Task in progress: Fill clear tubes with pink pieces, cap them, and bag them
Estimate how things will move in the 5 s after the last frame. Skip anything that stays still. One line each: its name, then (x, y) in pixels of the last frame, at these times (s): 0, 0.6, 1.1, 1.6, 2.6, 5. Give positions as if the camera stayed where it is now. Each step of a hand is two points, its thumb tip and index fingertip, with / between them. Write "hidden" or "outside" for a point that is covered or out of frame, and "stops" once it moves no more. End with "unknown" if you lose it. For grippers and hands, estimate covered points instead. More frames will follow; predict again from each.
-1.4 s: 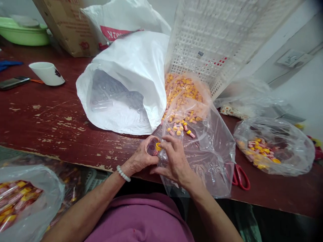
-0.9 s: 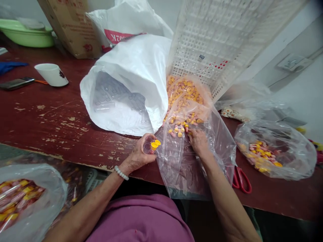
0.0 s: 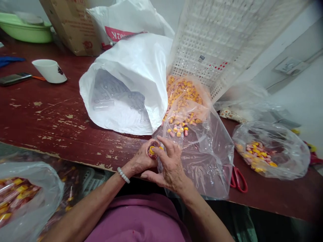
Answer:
left hand: (157, 160)/(159, 148) (157, 160)/(160, 144) (158, 164)/(165, 150) (155, 160)/(159, 146) (158, 166)/(164, 149) (28, 150)/(39, 147)
right hand: (144, 173)/(151, 151) (187, 130)/(187, 127) (166, 149)/(167, 143) (180, 137)/(176, 132) (165, 145)/(162, 139) (137, 123)/(131, 119)

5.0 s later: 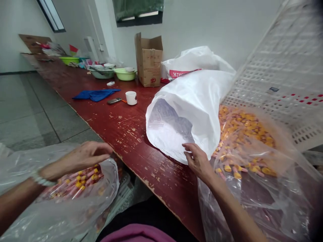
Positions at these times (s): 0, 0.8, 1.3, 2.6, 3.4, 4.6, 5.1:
bunch of clear tubes: hidden hidden (155, 130) (161, 140) (165, 141) (176, 167) (181, 168)
left hand: (117, 152)/(120, 151) (152, 130)/(154, 127) (156, 134)/(161, 125) (167, 142)/(169, 136) (172, 146)/(170, 139) (179, 182)/(186, 169) (189, 183)/(190, 168)
right hand: (186, 152)/(181, 146) (164, 128)/(162, 125) (157, 131)/(155, 130) (173, 143)/(171, 139) (180, 131)/(176, 129) (186, 162)/(181, 151) (238, 174)/(240, 173)

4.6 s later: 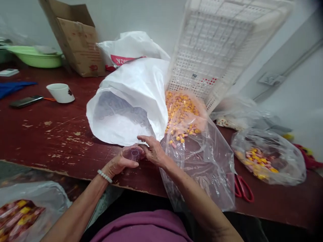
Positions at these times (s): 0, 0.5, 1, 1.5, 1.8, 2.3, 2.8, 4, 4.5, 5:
bunch of clear tubes: (134, 154) (139, 153) (141, 155) (152, 168) (154, 171) (149, 163) (153, 165) (149, 157) (151, 158) (156, 158)
pink piece with yellow cap: hidden hidden (190, 146) (168, 148) (163, 152) (154, 148) (159, 150) (152, 144) (155, 145) (157, 146)
left hand: (138, 165)/(143, 151) (148, 161)/(147, 149) (148, 161)/(152, 152) (152, 177)/(164, 166) (155, 180)/(166, 171) (152, 171)/(159, 163) (156, 173)/(164, 165) (156, 167)/(156, 157) (158, 169)/(158, 161) (162, 169)/(162, 160)
right hand: (143, 145)/(137, 138) (182, 140)/(183, 138) (185, 143)/(188, 145) (170, 152)/(164, 150) (176, 151)/(168, 146) (191, 138)/(186, 136) (189, 136)/(191, 133) (190, 139)/(189, 139) (179, 138)/(179, 138) (168, 160)/(166, 155)

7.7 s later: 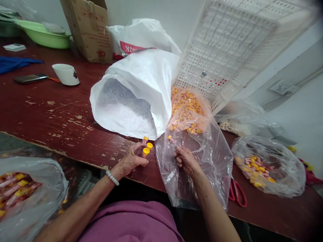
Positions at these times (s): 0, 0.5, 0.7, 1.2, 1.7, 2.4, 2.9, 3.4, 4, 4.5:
bunch of clear tubes: (143, 151) (142, 150) (144, 151) (154, 157) (152, 151) (146, 150) (154, 155) (153, 157) (149, 157) (145, 156)
pink piece with yellow cap: (145, 140) (144, 139) (145, 139) (156, 143) (154, 139) (148, 138) (155, 141) (153, 145) hidden hidden
left hand: (149, 161)/(150, 150) (149, 161)/(150, 151) (147, 161)/(150, 152) (154, 166)/(159, 159) (155, 161)/(154, 155) (149, 159)/(149, 153) (154, 164)/(157, 158) (155, 168)/(155, 160) (153, 170)/(153, 165) (149, 172)/(151, 166)
right hand: (175, 146)/(178, 150) (168, 139)/(167, 136) (175, 139)/(175, 135) (160, 151)/(162, 147) (172, 151)/(170, 143) (191, 132)/(193, 129) (180, 142)/(179, 138) (148, 169)/(153, 151) (144, 170)/(145, 153) (140, 175)/(149, 145)

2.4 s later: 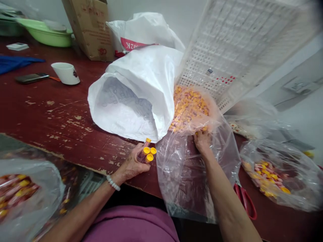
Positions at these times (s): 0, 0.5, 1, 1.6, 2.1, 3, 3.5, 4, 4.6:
bunch of clear tubes: (146, 155) (154, 160) (153, 162) (148, 163) (144, 162) (137, 167) (129, 166) outside outside
pink piece with yellow cap: (148, 141) (155, 145) (154, 149) hidden hidden hidden hidden hidden hidden
left hand: (149, 164)/(149, 158) (154, 170)/(157, 164) (155, 175)/(156, 166) (152, 177)/(153, 172) (148, 180)/(150, 173) (136, 175)/(148, 166) (125, 175)/(139, 167) (4, 200)/(10, 191) outside
right hand: (195, 134)/(197, 131) (183, 147)/(181, 143) (147, 177)/(152, 158) (143, 177)/(144, 160) (139, 183)/(148, 150) (139, 185)/(149, 149) (140, 173)/(144, 149) (138, 183)/(143, 157) (145, 183)/(142, 167)

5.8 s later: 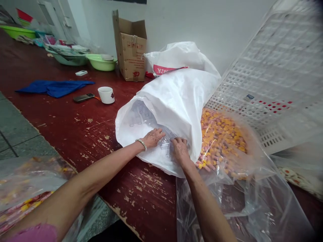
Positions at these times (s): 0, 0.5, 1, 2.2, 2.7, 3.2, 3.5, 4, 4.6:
bunch of clear tubes: hidden (150, 147) (145, 150) (141, 160) (136, 164) (145, 168) (145, 171) (136, 167) (156, 186)
clear tube: hidden hidden hidden hidden hidden hidden hidden (161, 151) (178, 181)
left hand: (156, 139)/(164, 138) (146, 149)/(153, 147) (152, 152)/(148, 147) (151, 163)/(148, 158) (149, 170)/(147, 160) (157, 180)/(155, 161) (154, 179)/(152, 163) (147, 179)/(144, 163) (161, 207)/(164, 184)
right hand: (176, 149)/(170, 141) (174, 155)/(169, 148) (172, 154)/(172, 149) (174, 158)/(170, 153) (160, 160)/(161, 158) (151, 175)/(149, 162) (142, 191)/(146, 164) (165, 154)/(163, 149) (185, 188)/(182, 178)

